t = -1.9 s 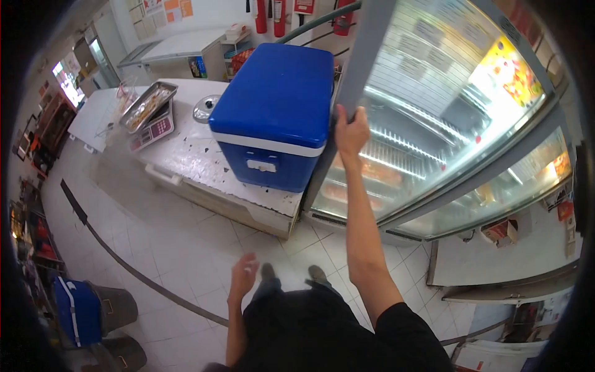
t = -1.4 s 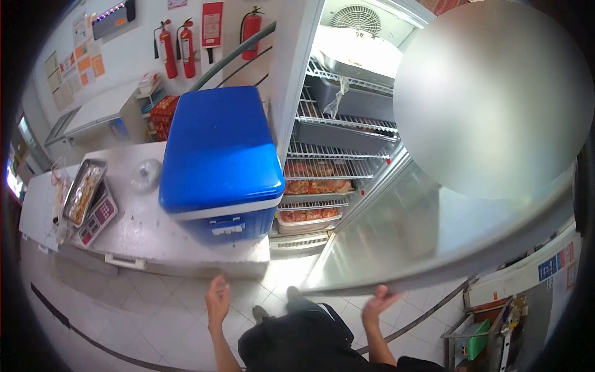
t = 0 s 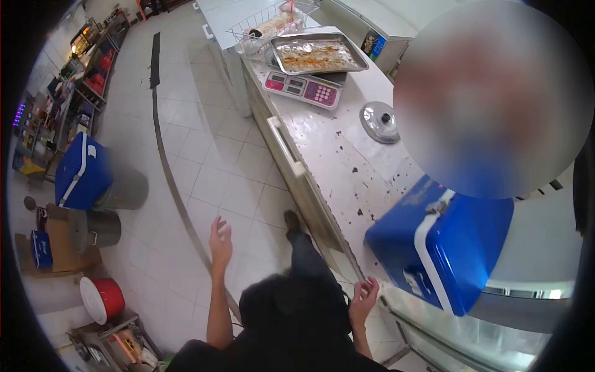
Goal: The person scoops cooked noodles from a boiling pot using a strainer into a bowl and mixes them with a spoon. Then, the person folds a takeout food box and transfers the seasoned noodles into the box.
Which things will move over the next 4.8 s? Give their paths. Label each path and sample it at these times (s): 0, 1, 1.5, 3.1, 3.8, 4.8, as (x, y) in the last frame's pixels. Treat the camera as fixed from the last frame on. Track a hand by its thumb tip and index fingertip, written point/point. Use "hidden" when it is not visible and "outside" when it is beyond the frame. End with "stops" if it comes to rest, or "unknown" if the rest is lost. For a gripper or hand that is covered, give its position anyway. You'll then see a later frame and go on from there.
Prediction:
white wire basket with wrapping rolls: (270, 25) (269, 14) (254, 5) outside outside hidden
baking tray with orange residue: (318, 54) (310, 50) (320, 60) outside (296, 15) (260, 49)
digital scale with pink keypad: (305, 84) (305, 84) (305, 84) (305, 84) (305, 84) (280, 64)
left hand: (228, 227)/(218, 217) (234, 28)/(232, 30) (218, 13)/(219, 13) outside (236, 21)/(239, 25) (281, 35)/(284, 44)
right hand: (358, 285)/(369, 278) (306, 73)/(317, 78) (323, 78)/(333, 84) (214, 18)/(220, 17) (277, 38)/(282, 40) (214, 88)/(217, 94)

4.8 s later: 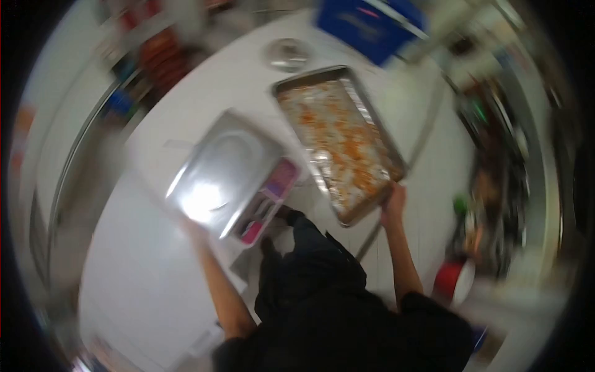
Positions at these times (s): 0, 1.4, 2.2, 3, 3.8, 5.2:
baking tray with orange residue: (338, 144) (456, 229) (490, 256) (478, 266) (478, 266) hidden
digital scale with pink keypad: (232, 179) hidden hidden hidden hidden (248, 177)
rectangular steel pan: hidden (490, 214) (490, 214) (490, 221) (481, 227) hidden
left hand: (178, 204)/(184, 196) (323, 164)/(321, 162) (477, 167)/(476, 165) (492, 210)/(489, 208) (485, 212)/(485, 210) (392, 259)/(382, 267)
right hand: (392, 180)/(388, 177) (419, 253)/(415, 258) (460, 263)/(454, 266) (447, 253)/(441, 251) (465, 205)/(458, 203) (415, 174)/(410, 170)

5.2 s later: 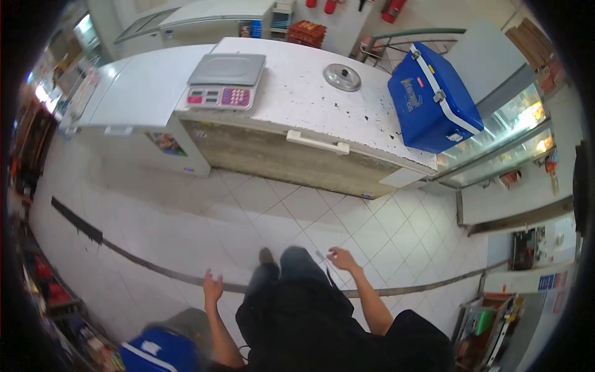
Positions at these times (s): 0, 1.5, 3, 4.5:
digital scale with pink keypad: (225, 80) (228, 72) (144, 74) hidden
round metal pot lid: (342, 77) (327, 54) (230, 40) (363, 121)
pen: hidden (241, 50) (174, 62) hidden
thin white paper sheet: (340, 99) (333, 76) (169, 74) (344, 146)
left hand: (220, 277)/(208, 271) (204, 61)/(203, 73) (164, 70)/(162, 69) (342, 104)/(341, 117)
right hand: (328, 255)/(330, 250) (343, 79)/(348, 80) (174, 77)/(175, 78) (351, 131)/(359, 135)

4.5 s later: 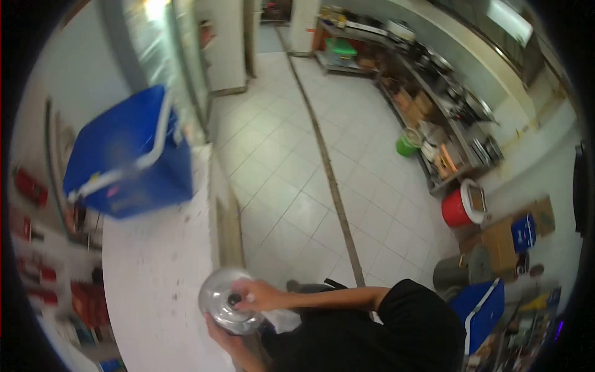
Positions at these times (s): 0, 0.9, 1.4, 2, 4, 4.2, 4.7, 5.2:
round metal pot lid: (232, 300) (293, 58) (289, 18) (285, 2) outside outside (227, 4) outside
thin white paper sheet: (282, 319) (305, 92) hidden hidden (235, 2) (230, 2) (202, 15) hidden
left hand: (203, 311)/(211, 301) (275, 67)/(277, 72) (275, 30)/(275, 33) (285, 6)/(284, 5) outside (226, 3)/(226, 5) (230, 5)/(232, 7) (248, 3)/(249, 4)
right hand: (240, 301)/(236, 286) (309, 92)/(303, 89) (293, 29)/(294, 30) (288, 13)/(288, 15) (232, 2)/(233, 3) (229, 2)/(229, 3) (199, 13)/(201, 15) (229, 17)/(229, 19)

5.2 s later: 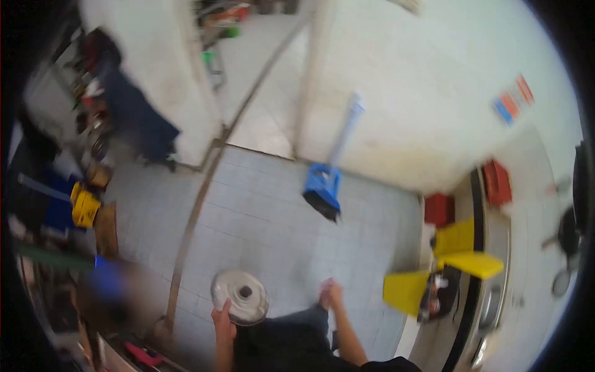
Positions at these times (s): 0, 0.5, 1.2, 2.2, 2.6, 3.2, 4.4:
round metal pot lid: (241, 297) (139, 240) (87, 128) (89, 51) hidden hidden hidden
left hand: (228, 301)/(225, 296) (132, 256)/(133, 254) (84, 133)/(84, 132) (96, 54)/(95, 53) (101, 125)/(98, 129) (219, 80)/(220, 82) (231, 23)/(230, 25)
right hand: (328, 284)/(325, 281) (141, 223)/(146, 223) (91, 129)/(93, 119) (185, 182)/(195, 179) (207, 103)/(213, 102) (269, 111)/(273, 116) (277, 24)/(276, 25)

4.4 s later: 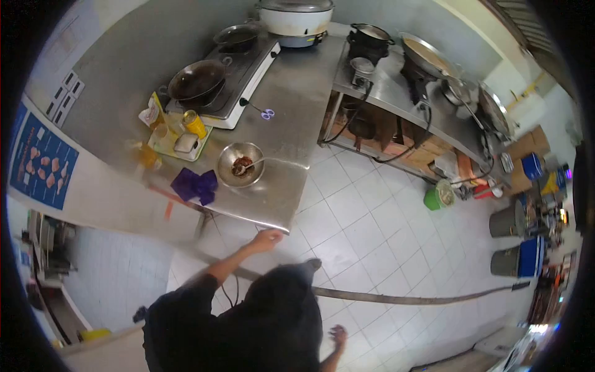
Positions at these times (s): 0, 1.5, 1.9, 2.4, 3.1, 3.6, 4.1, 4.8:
wire mesh strainer: (362, 66) (362, 66) (362, 66) (362, 66) (362, 66) (378, 60) (383, 32) (372, 34)
left hand: (280, 240)/(279, 238) (326, 99)/(324, 102) (348, 88)/(345, 91) (364, 85)/(362, 89) (363, 87)/(357, 89) (354, 86)/(351, 90) (359, 84)/(358, 84) (348, 88)/(345, 91)
right hand: (336, 328)/(337, 325) (390, 171)/(390, 172) (388, 153)/(388, 157) (399, 134)/(400, 135) (377, 82)/(379, 75) (386, 75)/(385, 75) (391, 47)/(389, 50) (384, 36)/(384, 37)

